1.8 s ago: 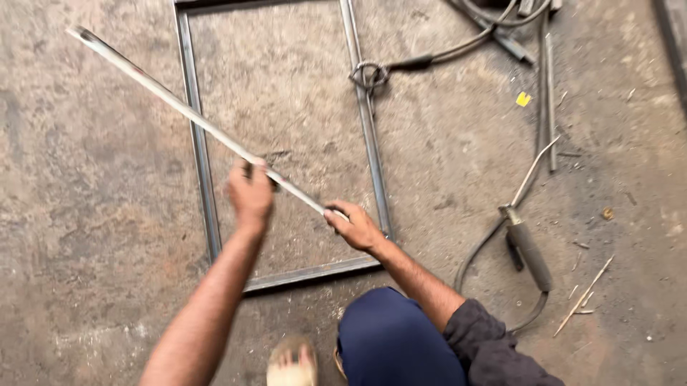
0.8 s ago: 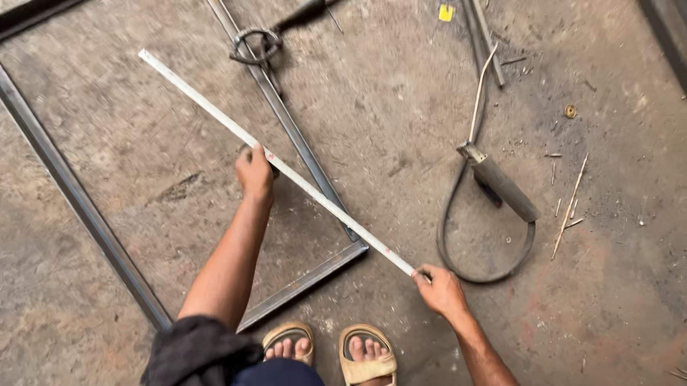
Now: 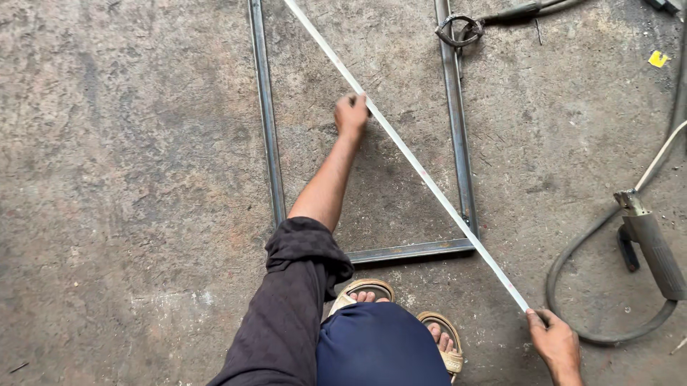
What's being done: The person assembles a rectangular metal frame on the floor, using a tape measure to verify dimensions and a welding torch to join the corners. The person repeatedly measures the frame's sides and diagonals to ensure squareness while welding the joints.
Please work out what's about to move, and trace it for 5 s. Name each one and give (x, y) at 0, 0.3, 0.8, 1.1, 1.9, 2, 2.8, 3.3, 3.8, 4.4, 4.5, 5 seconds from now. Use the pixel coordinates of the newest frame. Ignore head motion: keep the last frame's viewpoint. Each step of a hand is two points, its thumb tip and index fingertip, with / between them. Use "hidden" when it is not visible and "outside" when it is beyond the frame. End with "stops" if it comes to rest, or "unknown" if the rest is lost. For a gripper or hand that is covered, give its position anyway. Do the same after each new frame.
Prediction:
blue and white tape measure: (540, 321) (535, 316) (534, 312) (534, 308) (530, 311) (532, 313) (535, 311) (533, 308) (531, 308) (531, 308) (531, 307) (538, 304)
left hand: (364, 95)/(366, 106) (359, 80)/(360, 89) (356, 80)/(356, 86) (354, 80)/(356, 87) (352, 80)/(353, 86) (351, 81)/(353, 88) (330, 79)/(332, 85) (331, 78)/(332, 82) (329, 79)/(330, 82) (328, 80)/(329, 82) (328, 81)/(329, 83) (341, 91)/(344, 101)
right hand: (529, 310)/(535, 309) (527, 308)/(533, 309) (525, 306)/(531, 306) (526, 304)/(533, 305) (523, 308)/(530, 309) (524, 310)/(532, 310) (524, 302)/(528, 305) (522, 299)/(526, 302) (520, 300)/(525, 302) (520, 300)/(525, 303) (520, 300)/(525, 304) (527, 296)/(531, 298)

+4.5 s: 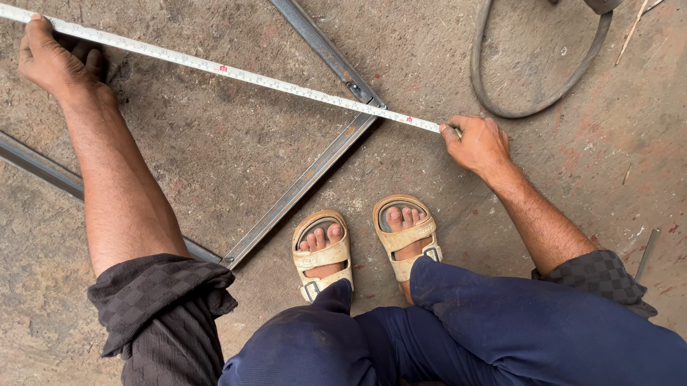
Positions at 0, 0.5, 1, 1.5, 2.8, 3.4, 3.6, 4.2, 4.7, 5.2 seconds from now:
blue and white tape measure: (455, 132) (458, 128) (411, 102) (234, 51) (222, 326) (223, 313) (222, 311) (223, 306) stops
left hand: (35, 27)/(46, 26) (59, 32)/(80, 43) (289, 65)/(290, 61) (381, 230)/(375, 221) (229, 318)/(227, 301) (231, 306)/(230, 292) (231, 302)/(230, 289) (235, 297)/(233, 283) stops
right hand: (443, 131)/(450, 128) (445, 124)/(451, 121) (394, 97)/(392, 99) (201, 25)/(211, 36) (138, 129)/(149, 134) (133, 114)/(145, 120) (128, 114)/(140, 121) (121, 111)/(132, 113) stops

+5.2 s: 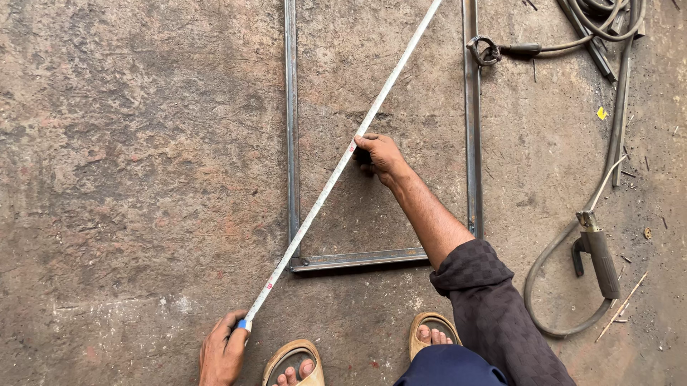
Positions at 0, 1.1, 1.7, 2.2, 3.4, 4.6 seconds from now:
blue and white tape measure: (243, 325) (244, 325) (246, 325) (248, 327) (250, 329) (254, 334)
left hand: (244, 327)/(243, 313) (245, 326)/(244, 314) (247, 327)/(246, 313) (249, 326)/(249, 314) (251, 332)/(251, 317) (255, 334)/(255, 322)

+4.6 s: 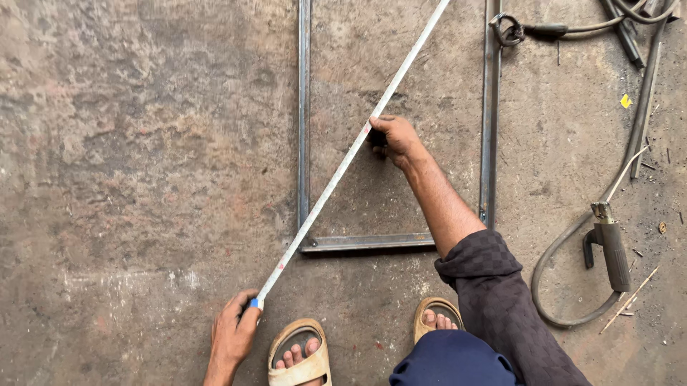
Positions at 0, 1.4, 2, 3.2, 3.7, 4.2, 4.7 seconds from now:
blue and white tape measure: (254, 306) (251, 310) (252, 310) (218, 127) (219, 138) stops
rectangular metal frame: (397, 93) (397, 93) (397, 93) (367, 128) (384, 106) (386, 99) (387, 96)
left hand: (255, 306)/(255, 293) (262, 304)/(262, 296) (261, 305)/(262, 297) (219, 125)/(213, 125) (278, 126)/(268, 147) (278, 124)/(274, 142) (279, 123)/(275, 142)
right hand: (371, 119)/(370, 125) (359, 126)/(363, 128) (360, 126)/(365, 130) (466, 130)/(474, 131) (461, 127)/(468, 137) stops

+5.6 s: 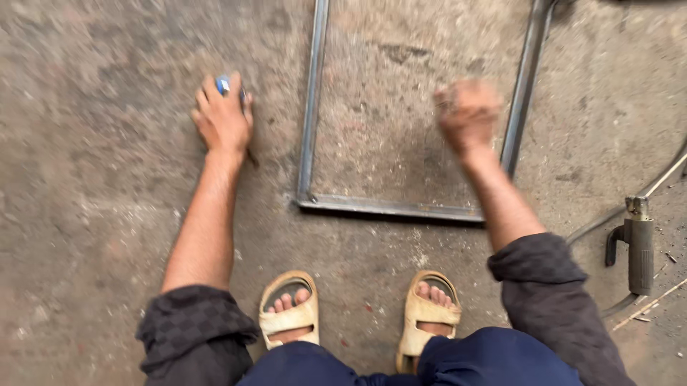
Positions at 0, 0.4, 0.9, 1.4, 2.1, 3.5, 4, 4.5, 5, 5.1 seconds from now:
blue and white tape measure: (228, 90) (292, 197) (284, 198) (241, 244) (224, 254) (240, 221) stops
left hand: (250, 97)/(236, 74) (295, 200)/(288, 156) (301, 199)/(286, 171) (257, 229)/(259, 214) (238, 244)/(242, 238) (247, 218)/(246, 212) (248, 219)/(248, 215) (250, 219)/(250, 215) (244, 214)/(247, 212) (245, 215)/(248, 213)
right hand: (439, 89)/(454, 95) (293, 176)/(291, 176) (296, 180)/(293, 181) (473, 50)/(463, 64) (413, 56)/(406, 61) (418, 7)/(418, 13) (417, 8)/(416, 13) (421, 11)/(416, 18) (419, 26)/(416, 34) (420, 28)/(416, 35)

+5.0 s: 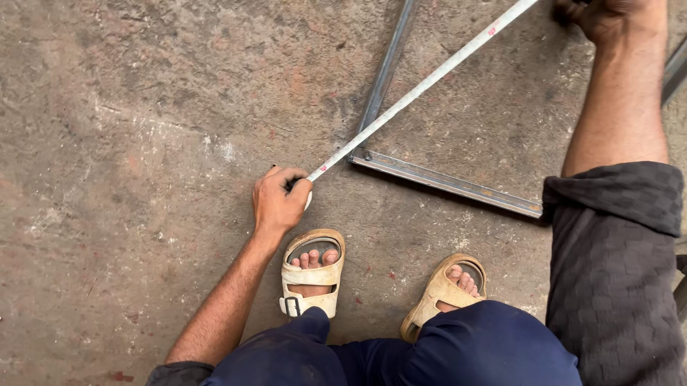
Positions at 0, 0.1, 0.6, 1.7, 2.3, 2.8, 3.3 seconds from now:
blue and white tape measure: (301, 191) (301, 192) (304, 194) (309, 194) (497, 191) (593, 204) (559, 274)
left hand: (304, 180)/(305, 176) (304, 181)/(306, 178) (306, 186)/(309, 182) (314, 186)/(315, 183) (509, 159)/(502, 168) (618, 97)/(597, 103) (571, 4)/(562, 19)
right hand: outside outside outside outside (540, 120)/(522, 120) (599, 203)/(599, 182) (546, 263)/(538, 257)

